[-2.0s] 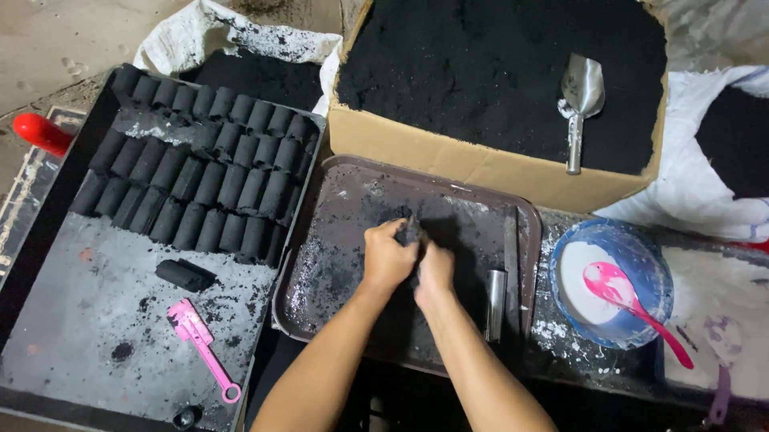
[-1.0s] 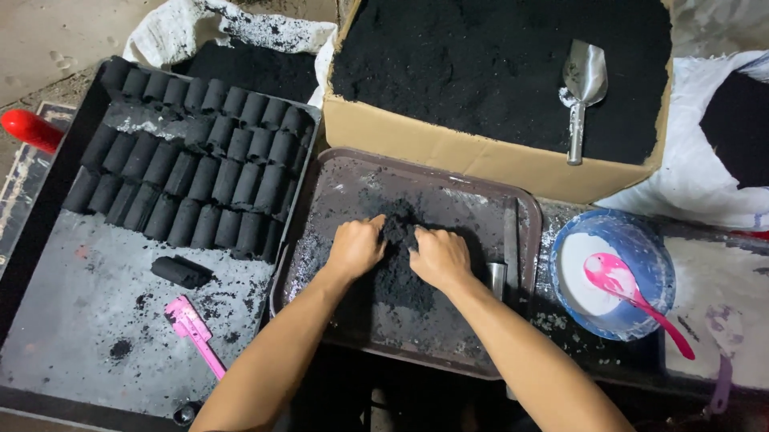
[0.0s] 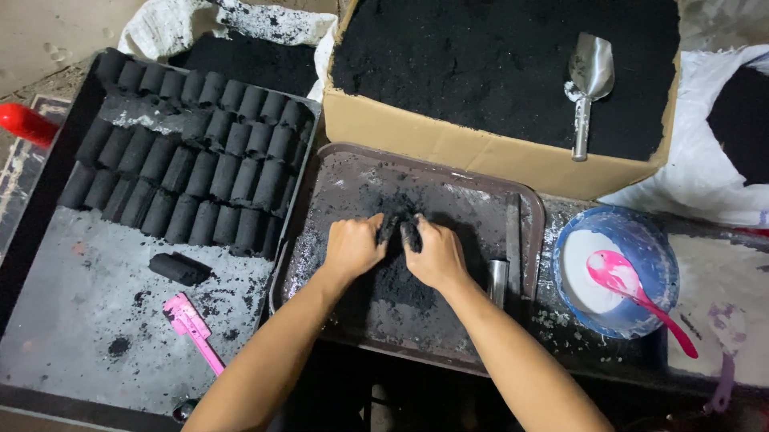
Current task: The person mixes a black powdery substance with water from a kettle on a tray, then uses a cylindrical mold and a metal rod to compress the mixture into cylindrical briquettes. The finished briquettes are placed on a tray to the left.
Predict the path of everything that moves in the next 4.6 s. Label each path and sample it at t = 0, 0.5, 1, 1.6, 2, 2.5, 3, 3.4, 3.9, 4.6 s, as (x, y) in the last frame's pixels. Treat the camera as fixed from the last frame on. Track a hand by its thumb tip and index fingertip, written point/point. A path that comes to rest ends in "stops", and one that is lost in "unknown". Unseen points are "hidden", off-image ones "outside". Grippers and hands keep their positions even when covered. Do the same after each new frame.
left hand: (385, 243)/(381, 227) (368, 246)/(378, 221) (379, 253)/(400, 222) (407, 249)/(398, 210) (394, 287)/(390, 214) (379, 241)/(391, 210) (397, 257)/(366, 212) (399, 257)/(402, 233) (383, 264)/(400, 226) (368, 244)/(390, 227)
right hand: (408, 242)/(412, 221) (422, 246)/(419, 229) (417, 264)/(402, 228) (397, 259)/(410, 222) (406, 286)/(399, 218) (416, 243)/(418, 210) (418, 253)/(439, 219) (405, 261)/(407, 231) (425, 265)/(413, 230) (415, 266)/(409, 229)

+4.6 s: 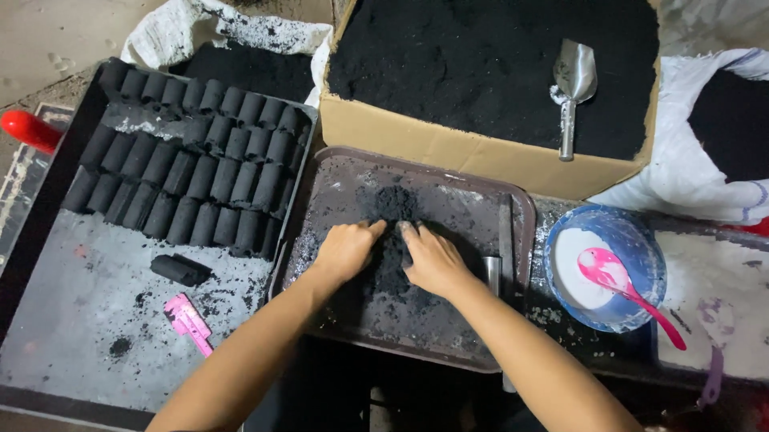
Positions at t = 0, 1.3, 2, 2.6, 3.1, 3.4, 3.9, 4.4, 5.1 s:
pile of damp black charcoal mixture: (392, 246) (400, 230) (410, 228) (392, 236) (388, 236) (387, 237) (395, 224) (399, 229) (405, 232)
left hand: (364, 242)/(385, 225) (391, 219)/(405, 213) (411, 215)/(408, 226) (375, 231)/(378, 202) (369, 233)/(371, 211) (368, 232)/(380, 213) (387, 233)/(365, 193) (406, 217)/(402, 207) (408, 221)/(409, 221)
right hand: (409, 262)/(404, 226) (404, 226)/(408, 220) (420, 227)/(411, 225) (406, 235)/(420, 217) (402, 237)/(402, 215) (403, 241)/(406, 216) (383, 291)/(424, 222) (405, 254)/(406, 220) (409, 226)/(409, 214)

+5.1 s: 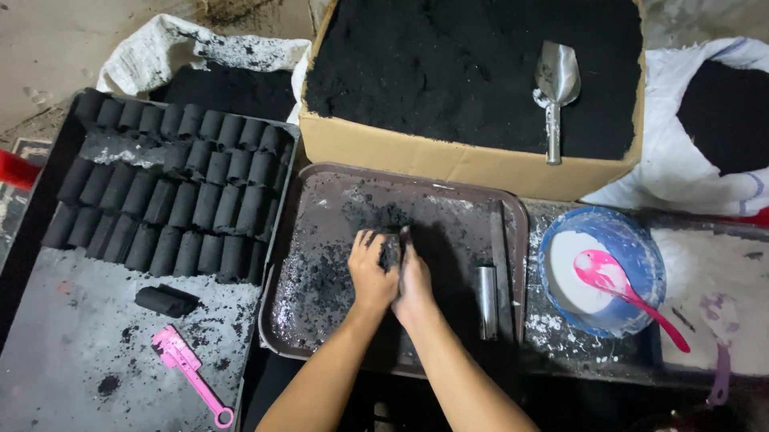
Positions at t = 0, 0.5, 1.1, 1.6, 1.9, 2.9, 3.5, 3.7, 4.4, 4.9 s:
pile of damp black charcoal mixture: (392, 252) (387, 245) (383, 253) (383, 262) (379, 267) (380, 261) (381, 249) (381, 251) (379, 256) (388, 257)
left hand: (393, 241)/(395, 242) (374, 246)/(374, 231) (355, 265)/(341, 243) (355, 279)/(374, 255) (355, 320)/(367, 263) (381, 306)/(365, 249) (394, 275)/(362, 233) (371, 267)/(339, 240) (358, 233)/(350, 206) (385, 236)/(396, 226)
right hand: (396, 246)/(397, 233) (392, 243)/(395, 247) (403, 271)/(423, 243) (406, 274)/(396, 254) (403, 305)/(389, 264) (376, 281)/(378, 251) (392, 253)/(397, 241) (416, 257)/(424, 247) (374, 245)/(373, 233) (397, 265)/(414, 241)

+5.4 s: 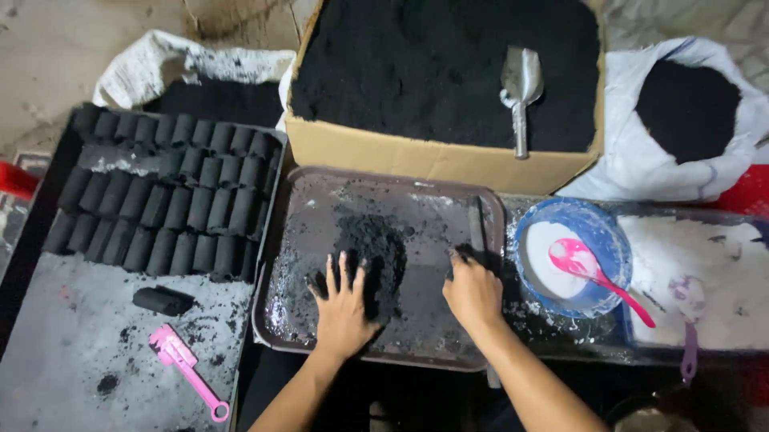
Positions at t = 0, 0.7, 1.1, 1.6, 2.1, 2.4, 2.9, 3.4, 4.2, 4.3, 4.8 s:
shiny metal cylindrical mold: (465, 274) (445, 330) (443, 380) (429, 359) (460, 332) (527, 301) (545, 273) (500, 275) (451, 276) stops
left hand: (390, 322)/(362, 262) (403, 347)/(415, 312) (392, 353)/(421, 330) (395, 339)/(390, 329) (435, 342)/(425, 295) (467, 353)/(476, 307) (441, 287)/(439, 249) (425, 269)/(426, 236) (368, 279)/(383, 257) (365, 273)/(380, 258) (388, 313)/(393, 275)
right hand: (451, 280)/(455, 257) (451, 327)/(446, 307) (432, 360)/(452, 322) (446, 338)/(452, 327) (447, 337)/(455, 321) (486, 301)/(497, 297) (503, 278)/(510, 268) (469, 286)/(482, 279) (440, 291)/(451, 285) stops

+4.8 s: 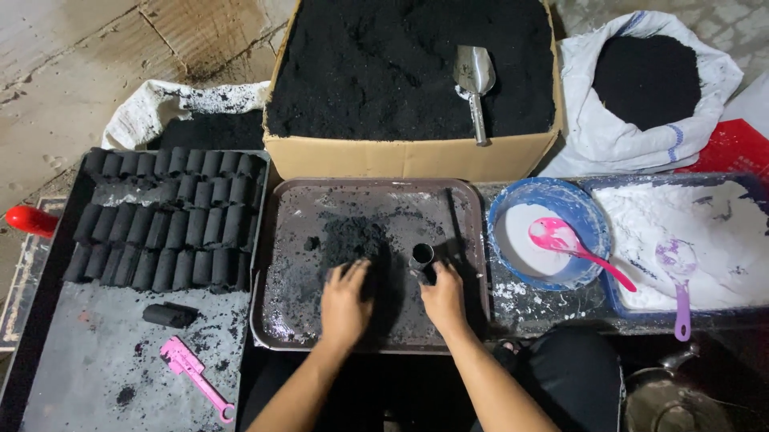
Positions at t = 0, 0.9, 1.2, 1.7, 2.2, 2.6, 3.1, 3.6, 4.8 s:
shiny metal cylindrical mold: (422, 260) (395, 294) (316, 313) (326, 317) (365, 307) (367, 308) (367, 307) (426, 268) (423, 265)
left hand: (368, 301)/(367, 264) (395, 315)/(384, 274) (321, 327)/(302, 297) (330, 331)/(313, 300) (367, 322)/(352, 290) (367, 331)/(351, 292) (372, 320)/(354, 293) (386, 308)/(383, 273) (358, 264)/(370, 261)
right hand: (420, 280)/(430, 271) (439, 286)/(449, 275) (406, 284)/(410, 264) (366, 268)/(345, 254) (396, 271)/(352, 258) (394, 266)/(372, 252) (403, 291)/(387, 260) (412, 282)/(419, 273) (415, 282)/(424, 274)

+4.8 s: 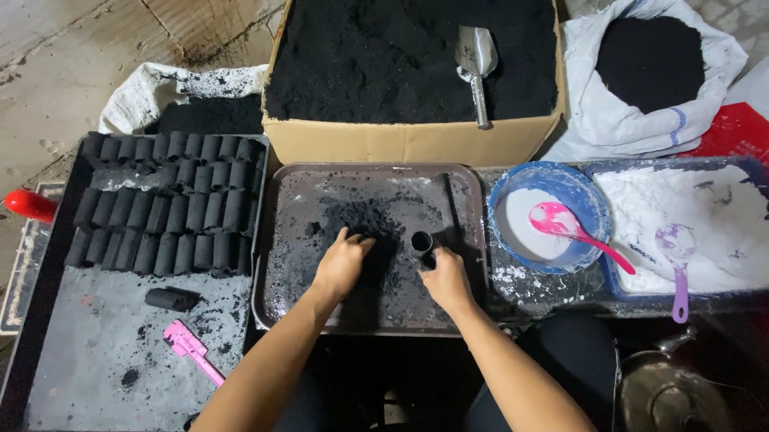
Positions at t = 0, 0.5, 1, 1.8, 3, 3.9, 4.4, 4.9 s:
left hand: (358, 249)/(370, 246) (393, 254)/(405, 241) (409, 244)/(430, 235) (407, 251)/(430, 233) (346, 277)/(344, 257) (414, 237)/(430, 227) (414, 237)/(436, 223) (396, 240)/(412, 215)

